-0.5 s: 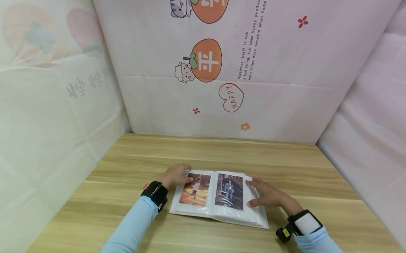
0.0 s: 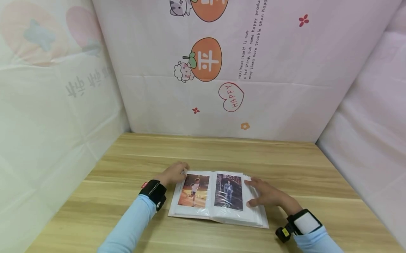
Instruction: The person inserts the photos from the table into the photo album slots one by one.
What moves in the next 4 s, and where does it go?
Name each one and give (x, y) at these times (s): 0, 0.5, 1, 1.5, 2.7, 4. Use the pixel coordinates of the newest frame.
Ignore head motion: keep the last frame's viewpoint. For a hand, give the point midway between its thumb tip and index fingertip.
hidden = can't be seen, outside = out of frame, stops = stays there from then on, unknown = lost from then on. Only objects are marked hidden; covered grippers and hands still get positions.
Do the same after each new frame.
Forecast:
white photo album: (218, 197) (217, 198) (218, 196) (218, 196) (224, 195) (225, 193)
left hand: (191, 172) (188, 170) (186, 173) (185, 171) (201, 183) (221, 209)
right hand: (250, 192) (250, 192) (250, 192) (251, 192) (259, 204) (247, 199)

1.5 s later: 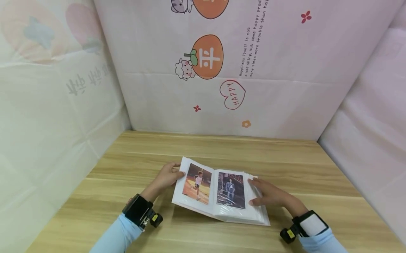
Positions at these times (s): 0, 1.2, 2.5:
left hand: (187, 169) (204, 181) (223, 207)
right hand: (253, 190) (262, 201) (249, 197)

